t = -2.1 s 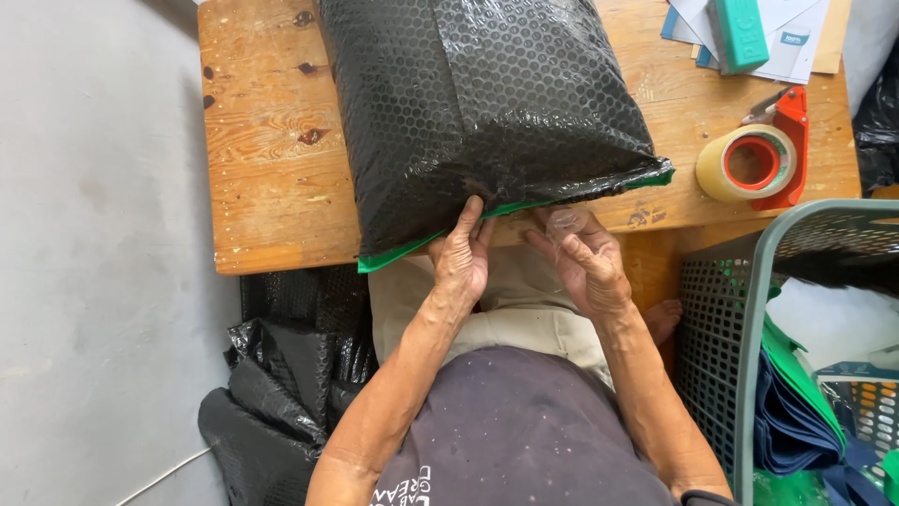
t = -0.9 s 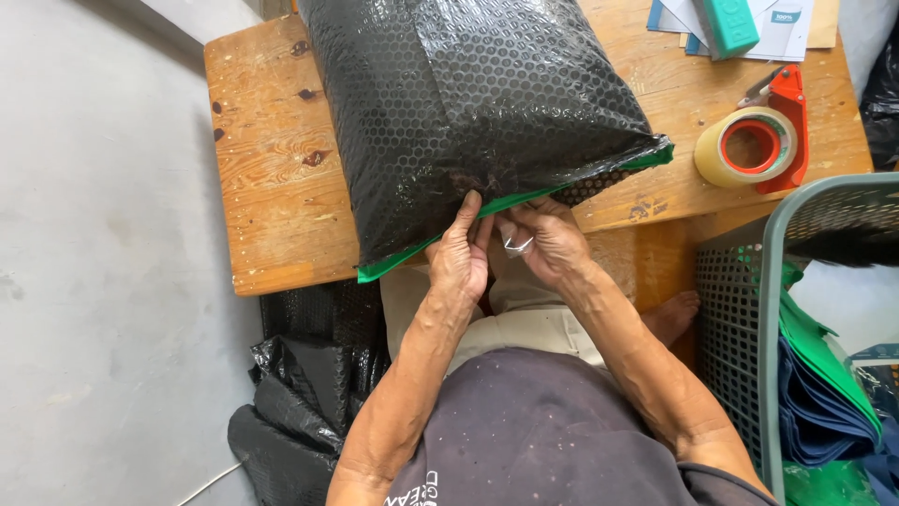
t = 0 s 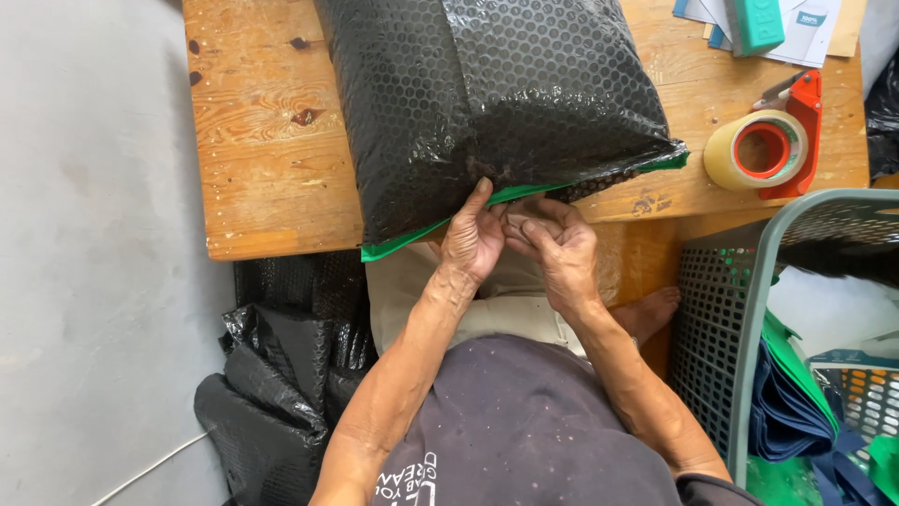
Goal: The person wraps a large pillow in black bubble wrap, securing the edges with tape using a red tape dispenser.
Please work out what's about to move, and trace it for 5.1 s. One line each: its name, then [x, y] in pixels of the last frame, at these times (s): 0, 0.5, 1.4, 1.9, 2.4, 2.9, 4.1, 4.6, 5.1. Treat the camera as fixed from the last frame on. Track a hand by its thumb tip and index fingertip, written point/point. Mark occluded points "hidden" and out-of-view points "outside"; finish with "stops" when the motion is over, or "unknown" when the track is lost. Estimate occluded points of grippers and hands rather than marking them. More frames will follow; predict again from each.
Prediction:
black bubble-wrapped pillow: [492, 82] [492, 82] [480, 88] [460, 85] [444, 84] [448, 81] [447, 76] [452, 74] [449, 63]
left hand: [493, 175]/[493, 162] [513, 225]/[484, 207] [496, 188]/[505, 187] [484, 194]/[495, 194] [490, 200]/[481, 204] [500, 171]/[469, 178] [499, 166]/[469, 152] [474, 150]/[462, 153] [418, 158]/[343, 120]
right hand: [528, 224]/[539, 201] [529, 225]/[538, 216] [511, 234]/[510, 213] [516, 214]/[507, 212] [489, 170]/[498, 175] [497, 157]/[550, 108] [501, 162]/[536, 96] [494, 159]/[527, 93] [496, 165]/[526, 86]

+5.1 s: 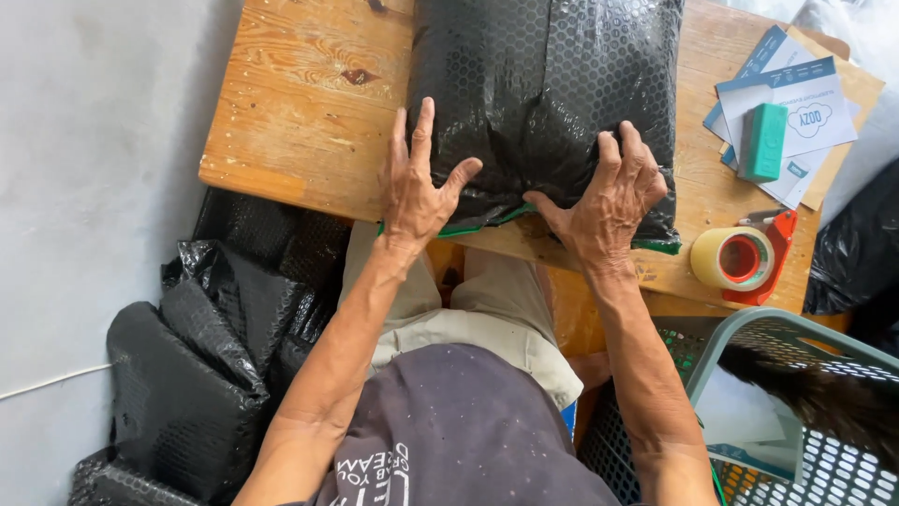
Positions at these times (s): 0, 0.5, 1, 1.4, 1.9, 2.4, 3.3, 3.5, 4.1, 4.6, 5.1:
black bubble-wrapped pillow: [542, 87] [544, 84] [548, 95] [544, 97] [544, 94] [543, 102] [531, 110] [524, 106] stops
left hand: [479, 159]/[424, 97] [488, 180]/[421, 101] [488, 178]/[418, 100] [481, 182]/[422, 108] [485, 183]/[429, 109] [496, 215]/[433, 159] [505, 211]/[494, 200] [497, 213]/[487, 200] [509, 212]/[508, 203] [519, 201]/[524, 196] [514, 198]/[512, 189]
right hand: [537, 192]/[601, 134] [571, 185]/[604, 144] [533, 264]/[563, 234] [578, 188]/[560, 197] [549, 182]/[543, 183] [544, 200]/[542, 197] [512, 181]/[626, 107] [515, 207]/[615, 114] [522, 218]/[614, 130] [524, 202]/[608, 127] [519, 220]/[609, 132]

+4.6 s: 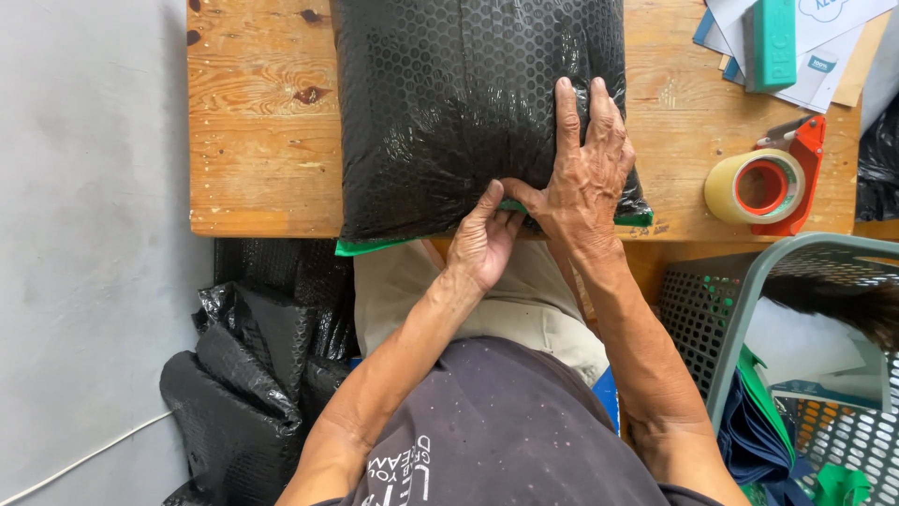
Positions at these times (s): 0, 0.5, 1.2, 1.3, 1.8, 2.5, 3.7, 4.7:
red tape dispenser with tape roll: [770, 183] [770, 183] [770, 183] [770, 183] [770, 183] [770, 183] [530, 314] [527, 325]
left hand: [496, 185]/[504, 176] [487, 185]/[490, 171] [485, 195]/[469, 181] [487, 196]/[462, 179] [466, 211]/[469, 211] [530, 255]/[530, 253] [496, 259]/[494, 249] [443, 246]/[445, 239]
right hand: [501, 185]/[566, 85] [500, 205]/[569, 90] [510, 204]/[574, 92] [530, 196]/[591, 96] [635, 179]/[677, 132] [818, 178]/[885, 179] [547, 321]/[525, 298] [545, 335]/[519, 308]

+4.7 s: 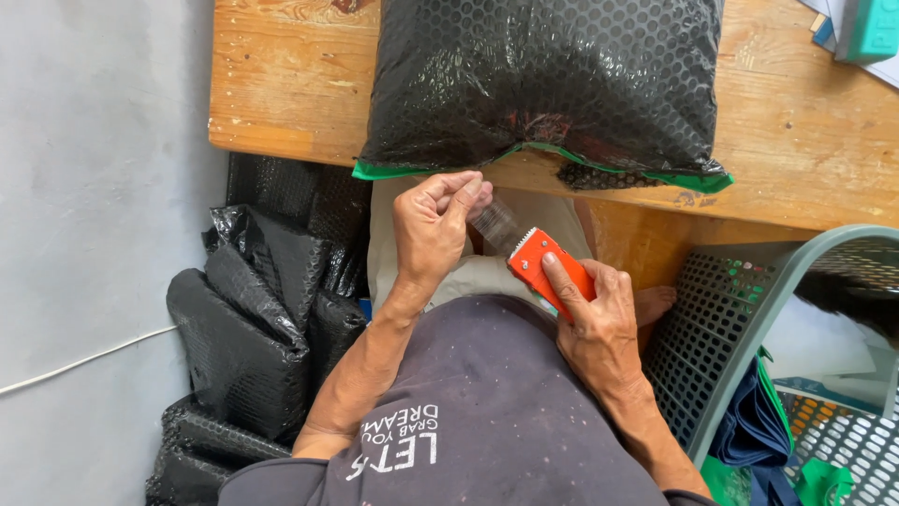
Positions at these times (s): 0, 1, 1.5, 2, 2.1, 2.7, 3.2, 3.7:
red tape dispenser with tape roll: [555, 277] [540, 273] [519, 229] [551, 264] [644, 278] [869, 155] stops
strip of clear tape: [493, 222] [490, 219] [541, 218] [624, 216] [647, 216] [596, 206] [596, 213] [635, 272]
left hand: [480, 181]/[482, 175] [481, 186]/[484, 177] [558, 252]/[570, 239] [652, 318]/[696, 297] [624, 243]/[633, 209] [530, 167]/[562, 170] [535, 167]/[575, 184] [632, 238]/[627, 250]
right hand: [569, 292]/[548, 259] [557, 288]/[531, 255] [552, 267]/[549, 247] [576, 298]/[559, 252] [637, 302]/[654, 242] [846, 154]/outside [633, 233]/[615, 231] [673, 294]/[661, 293]

